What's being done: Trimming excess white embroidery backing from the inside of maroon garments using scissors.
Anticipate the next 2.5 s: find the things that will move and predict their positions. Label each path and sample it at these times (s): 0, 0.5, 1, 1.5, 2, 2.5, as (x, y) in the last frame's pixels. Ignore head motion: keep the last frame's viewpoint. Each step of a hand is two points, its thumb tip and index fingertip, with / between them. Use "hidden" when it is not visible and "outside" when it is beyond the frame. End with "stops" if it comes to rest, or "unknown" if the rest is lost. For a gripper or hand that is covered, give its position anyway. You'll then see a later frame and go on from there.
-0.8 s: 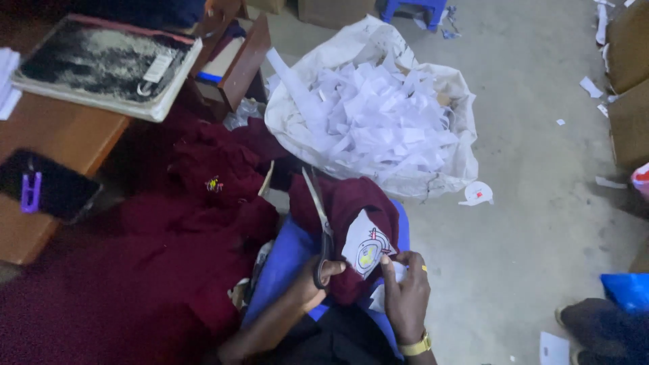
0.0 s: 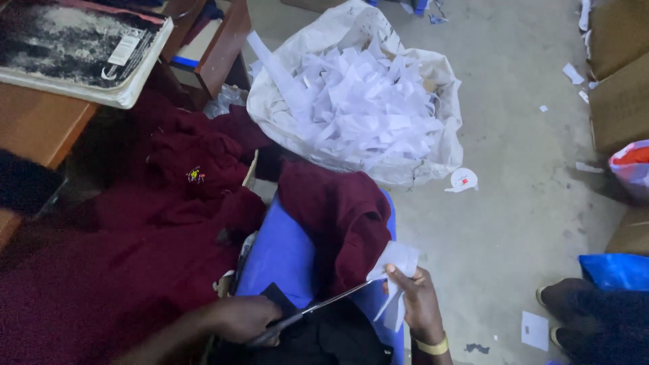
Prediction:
large metal scissors: (302, 314) (308, 302) (304, 303) (324, 275) (325, 203) outside
maroon garment with white crest: (340, 218) (331, 220) (329, 220) (324, 216) (330, 227) hidden
white embroidery backing scraps: (394, 272) (366, 281) (360, 285) (333, 296) (367, 261) (361, 221)
left hand: (274, 342)/(264, 344) (286, 337)/(281, 328) (281, 329)/(275, 331) (303, 296)/(300, 293) (312, 233)/(303, 219) outside
right hand: (388, 265)/(389, 288) (356, 279)/(361, 285) (348, 285)/(348, 277) (326, 295)/(325, 282) (359, 260)/(358, 252) (350, 220)/(354, 226)

